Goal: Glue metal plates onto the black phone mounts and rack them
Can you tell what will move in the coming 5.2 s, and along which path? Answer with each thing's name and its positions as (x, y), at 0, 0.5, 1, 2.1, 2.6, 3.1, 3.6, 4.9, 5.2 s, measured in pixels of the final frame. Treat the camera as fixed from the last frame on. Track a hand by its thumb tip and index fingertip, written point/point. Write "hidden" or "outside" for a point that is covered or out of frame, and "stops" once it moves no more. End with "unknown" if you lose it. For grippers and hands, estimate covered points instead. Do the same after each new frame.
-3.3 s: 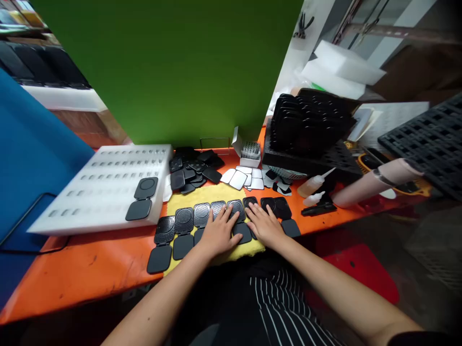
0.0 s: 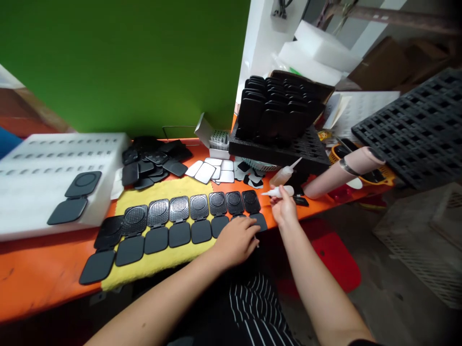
small white glue bottle: (279, 192) (257, 184) (253, 182) (253, 182) (267, 190) (265, 189) (268, 189) (246, 187) (242, 185)
left hand: (261, 241)/(264, 229) (265, 236)/(262, 213) stops
right hand: (282, 186)/(280, 187) (256, 179)/(255, 182) (252, 179)/(252, 181) (251, 180)/(254, 180) (268, 185)/(268, 186) (263, 185)/(266, 185) (267, 184)/(270, 185) (246, 186)/(249, 186) (244, 179)/(244, 183)

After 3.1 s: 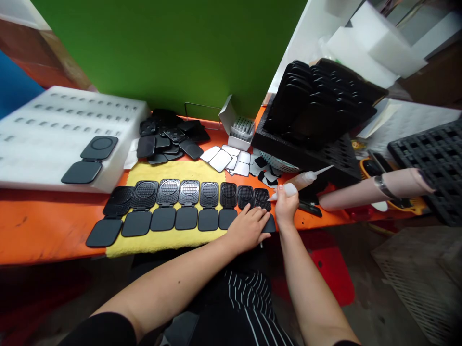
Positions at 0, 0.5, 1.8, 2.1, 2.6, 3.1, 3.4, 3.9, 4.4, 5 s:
small white glue bottle: (285, 191) (289, 192) (267, 185) (263, 181) (251, 176) (254, 180) (246, 182) (250, 178) (233, 171) (231, 178)
left hand: (273, 237)/(273, 214) (273, 237)/(272, 214) (254, 232)/(254, 213) (255, 233)/(254, 213) (255, 232)/(254, 212) (250, 235)/(250, 214) (237, 231)/(238, 210) (237, 231)/(238, 210) (237, 232)/(237, 209) (217, 228)/(219, 210)
right hand: (281, 186)/(283, 187) (286, 186)/(289, 187) (263, 183)/(265, 183) (263, 176)/(260, 179) (247, 174)/(251, 174) (253, 175)/(251, 179) (241, 181)/(244, 180) (245, 173)/(245, 175) (229, 171)/(233, 170) (224, 177)/(225, 179)

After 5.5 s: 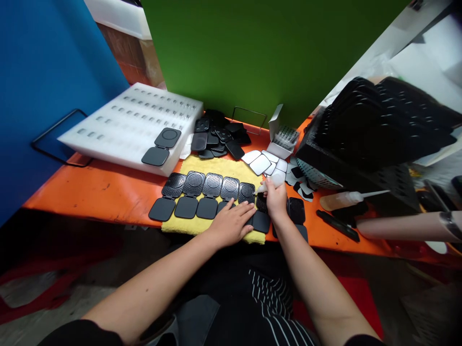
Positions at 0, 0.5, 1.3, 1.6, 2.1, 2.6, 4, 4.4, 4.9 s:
small white glue bottle: (274, 180) (257, 174) (249, 177) (249, 176) (242, 166) (243, 166) (220, 162) (209, 169) (208, 162)
left hand: (254, 228)/(258, 210) (254, 230)/(258, 210) (235, 222)/(239, 205) (236, 223)/(238, 205) (236, 222)/(238, 204) (234, 222)/(237, 204) (218, 215)/(219, 199) (194, 209)/(200, 200) (194, 209)/(200, 199)
right hand: (269, 179)/(267, 179) (254, 171)/(255, 172) (243, 176)/(245, 178) (243, 176)/(245, 176) (238, 162)/(238, 164) (238, 162)/(239, 165) (214, 160)/(218, 160) (201, 169)/(206, 169) (201, 159)/(206, 161)

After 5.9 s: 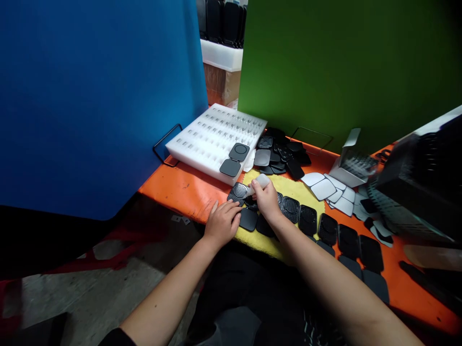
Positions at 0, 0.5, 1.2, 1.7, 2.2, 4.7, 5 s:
small white glue bottle: (261, 182) (254, 183) (251, 172) (261, 172) (386, 236) (400, 251) (400, 251)
left hand: (239, 215)/(243, 209) (239, 215)/(244, 209) (239, 216)/(245, 212) (238, 215)/(244, 211) (242, 209)/(238, 198) (253, 169)/(245, 146) (243, 170)/(242, 156)
right hand: (255, 181)/(256, 181) (247, 184)/(250, 181) (244, 173)/(247, 171) (254, 169)/(257, 169) (403, 237)/(394, 233) (262, 164)/(257, 165) (254, 169)/(250, 169)

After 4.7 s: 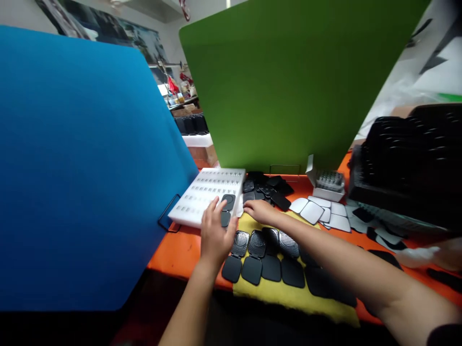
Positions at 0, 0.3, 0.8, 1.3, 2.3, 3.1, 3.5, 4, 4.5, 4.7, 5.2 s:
black phone mount with circle face: (227, 210) (228, 207) (233, 221) (213, 257) (203, 264) stops
thin metal ring: hidden hidden hidden hidden hidden (250, 224) (241, 240) stops
thin metal ring: hidden hidden hidden hidden hidden hidden hidden (191, 216) (252, 230) (255, 240) (256, 238)
left hand: (235, 219)/(225, 202) (233, 219)/(230, 207) (226, 224)/(230, 219) (203, 274)/(210, 258) (185, 205)/(181, 208) (187, 210)/(185, 211) (188, 211)/(184, 212) (189, 217)/(187, 219) (239, 251)/(240, 247) (249, 262)/(251, 256) (259, 271)/(259, 249)
right hand: (245, 210)/(243, 211) (241, 216)/(239, 216) (241, 207)/(242, 206) (247, 217)/(245, 219) (213, 230)/(211, 227) (250, 218)/(253, 222) (239, 232)/(244, 235) (238, 229)/(241, 234) (260, 227)/(263, 234) (262, 233)/(265, 238) (264, 228)/(269, 232)

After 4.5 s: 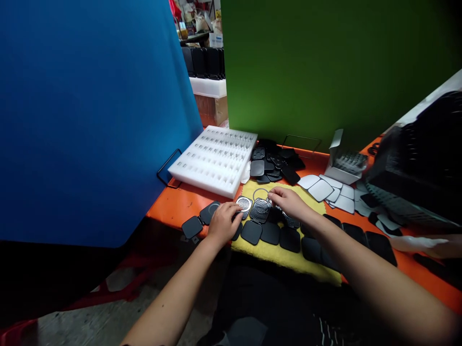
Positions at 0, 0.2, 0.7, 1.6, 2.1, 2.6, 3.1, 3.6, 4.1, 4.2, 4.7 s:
left hand: (243, 213)/(244, 210) (251, 224)/(253, 220) (260, 233)/(262, 215) (264, 234)/(265, 213) unknown
right hand: (269, 194)/(270, 201) (268, 201)/(269, 206) (270, 196)/(273, 200) (278, 203)/(275, 202) (277, 204)/(270, 201) (280, 193)/(278, 194) (275, 195)/(279, 199) (286, 199)/(289, 205) (287, 199)/(287, 203) (288, 199)/(287, 202) (293, 200)/(291, 203)

